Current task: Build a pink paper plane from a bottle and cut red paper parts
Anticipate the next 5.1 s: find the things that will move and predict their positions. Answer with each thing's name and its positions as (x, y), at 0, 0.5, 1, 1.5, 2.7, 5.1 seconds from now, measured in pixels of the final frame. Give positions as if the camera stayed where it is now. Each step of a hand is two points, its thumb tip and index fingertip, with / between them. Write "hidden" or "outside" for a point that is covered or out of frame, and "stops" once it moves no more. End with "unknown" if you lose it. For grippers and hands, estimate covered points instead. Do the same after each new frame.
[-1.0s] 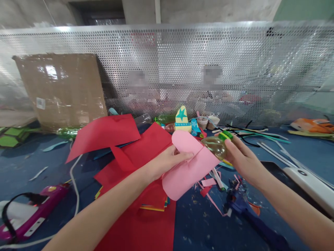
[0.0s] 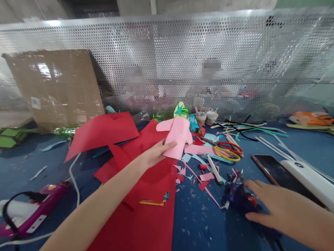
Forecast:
pink paper plane body with wings: (177, 137) (180, 146) (179, 151) (176, 154) (172, 155) (172, 155)
plastic bottle with green cap: (178, 134) (181, 145) (179, 151) (176, 154) (169, 154) (169, 154)
dark blue glue gun: (242, 197) (253, 185) (245, 182) (235, 174) stops
creased red paper sheet: (125, 171) (125, 171) (125, 171) (125, 171) (125, 171) (199, 192)
left hand: (179, 142)/(180, 140) (179, 151)/(182, 148) (179, 156)/(175, 146) (177, 154)/(168, 145) (149, 168)/(145, 156) outside/(206, 227)
right hand: (248, 208)/(241, 190) (255, 192)/(250, 189) (253, 193)/(244, 184) (247, 190)/(248, 186) (208, 196)/(201, 186) (211, 200)/(200, 187)

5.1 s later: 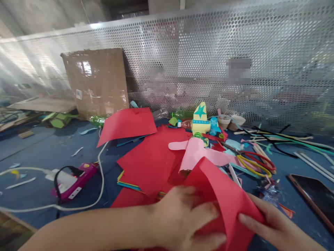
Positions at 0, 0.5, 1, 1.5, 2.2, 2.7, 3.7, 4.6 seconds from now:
pink paper plane body with wings: (193, 153) (195, 152) (189, 151) (180, 145) (172, 142) stops
plastic bottle with green cap: (195, 151) (196, 150) (190, 149) (184, 145) (183, 141) stops
creased red paper sheet: (222, 202) (227, 213) (220, 210) (213, 211) (214, 207) (207, 193) (202, 170) (202, 164)
left hand: outside/(225, 241) (195, 180)/(199, 159) (185, 164)/(185, 148) (163, 154)/(169, 144) (190, 195)/(190, 164) unknown
right hand: (232, 213)/(218, 195) (243, 216)/(227, 199) (238, 210)/(226, 191) (230, 208)/(221, 189) (233, 201)/(221, 189) (251, 176)/(224, 173) (229, 198)/(226, 198) (231, 204)/(224, 201)

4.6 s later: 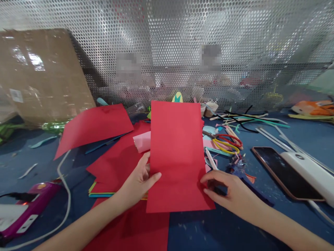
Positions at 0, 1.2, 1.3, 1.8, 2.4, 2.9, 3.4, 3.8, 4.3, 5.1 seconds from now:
creased red paper sheet: (177, 158) (175, 155) (170, 151) (170, 182) (169, 198) (170, 210) (170, 213) (170, 211) (168, 217) (180, 212)
left hand: (163, 171)/(160, 153) (168, 181)/(166, 163) (171, 189)/(172, 171) (127, 145)/(149, 149) (148, 152)/(149, 157) (154, 163)/(153, 161) (161, 172)/(162, 175) (159, 165)/(158, 182) (214, 173)/(210, 174) (211, 167)/(209, 169)
right hand: (207, 189)/(201, 187) (210, 196)/(202, 186) (209, 190)/(207, 189) (208, 197)/(199, 179) (207, 174)/(205, 162) (206, 181)/(204, 171) (209, 177)/(204, 165) (207, 177)/(204, 167) (208, 180)/(210, 167) (211, 173)/(215, 184)

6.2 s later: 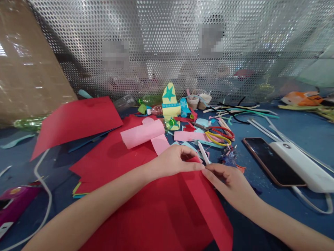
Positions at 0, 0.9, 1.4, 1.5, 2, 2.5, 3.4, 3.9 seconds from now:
creased red paper sheet: (167, 209) (155, 180) (155, 179) (154, 179) (165, 202) (152, 182) (197, 128) (195, 142)
left hand: (205, 168)/(201, 168) (178, 133)/(175, 134) (176, 131)/(174, 132) (175, 130)/(174, 131) (201, 157)/(203, 161) (180, 132)/(179, 134) (196, 155)/(201, 136) (181, 139)/(181, 138)
right hand: (202, 169)/(200, 180) (203, 170)/(205, 179) (202, 171)/(210, 187) (203, 171)/(211, 187) (204, 170)/(201, 173) (201, 171)/(207, 179) (209, 171)/(202, 172) (206, 162)/(200, 156)

